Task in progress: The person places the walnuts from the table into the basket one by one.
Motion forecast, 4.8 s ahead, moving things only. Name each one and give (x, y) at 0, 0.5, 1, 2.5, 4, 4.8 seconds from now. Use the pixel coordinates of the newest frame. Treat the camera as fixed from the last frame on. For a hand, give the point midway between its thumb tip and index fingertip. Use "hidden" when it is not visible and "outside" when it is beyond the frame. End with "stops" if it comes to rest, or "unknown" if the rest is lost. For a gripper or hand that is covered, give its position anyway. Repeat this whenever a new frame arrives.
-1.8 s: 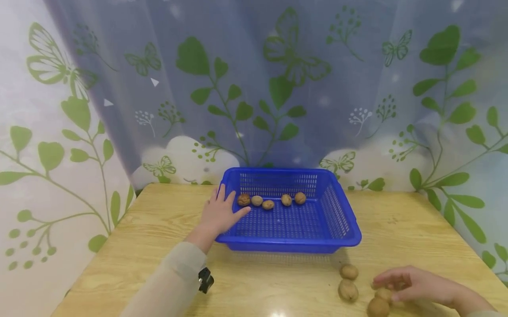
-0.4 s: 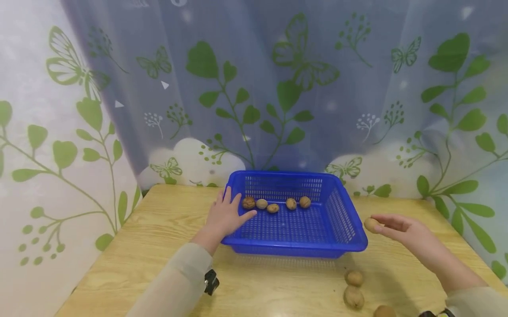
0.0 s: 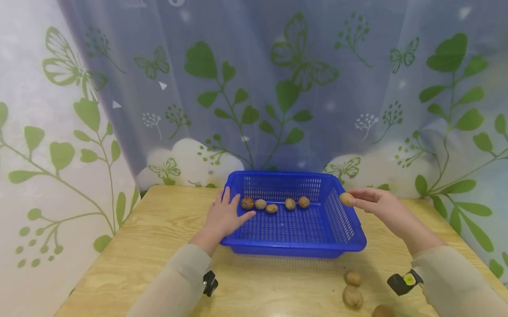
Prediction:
small tan walnut: (346, 199) (317, 176) (290, 179) (282, 206) stops
right hand: (344, 194) (315, 173) (288, 176) (287, 170) (370, 238) (350, 266)

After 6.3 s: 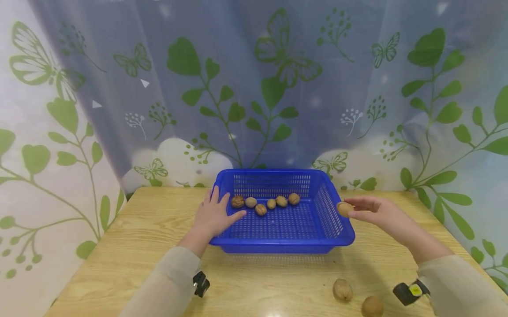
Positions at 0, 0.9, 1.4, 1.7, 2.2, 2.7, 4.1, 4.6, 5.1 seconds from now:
oval light brown walnut: (345, 210) (311, 173) (312, 178) (312, 179) (310, 205) stops
right hand: (343, 203) (308, 170) (310, 176) (310, 176) (310, 175) (308, 163) (349, 259) (338, 277) (337, 282)

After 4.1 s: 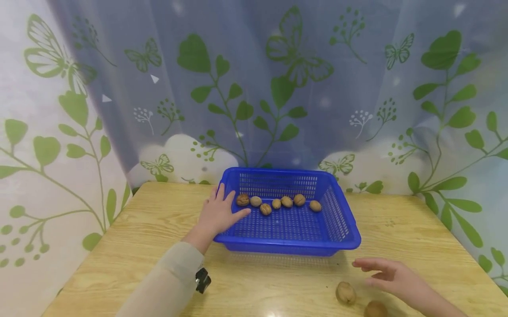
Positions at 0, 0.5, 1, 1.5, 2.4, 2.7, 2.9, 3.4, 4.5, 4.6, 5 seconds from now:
large pale walnut: (345, 293) (345, 293) (344, 294) (352, 268) (323, 198) (309, 177) (304, 169) (294, 175) (308, 239) stops
right hand: (355, 262) (343, 280) (341, 284) (350, 258) (322, 194) (308, 174) (304, 167) (294, 173) (320, 170) (324, 173) (339, 191)

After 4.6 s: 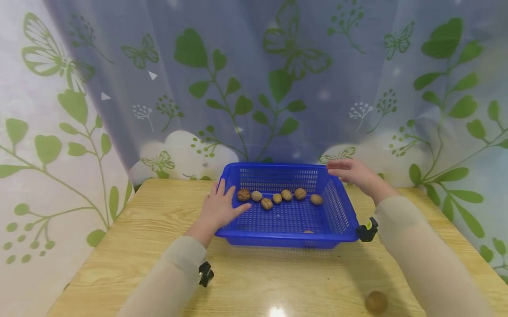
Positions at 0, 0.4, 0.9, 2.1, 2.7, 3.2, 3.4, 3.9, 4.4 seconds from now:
large brown walnut: (376, 303) (376, 303) (376, 303) (375, 300) (371, 244) (346, 216) (332, 196) (309, 173) (309, 173)
right hand: (324, 167) (339, 185) (361, 209) (371, 285) (369, 237) (344, 210) (331, 193) (308, 169) (306, 169)

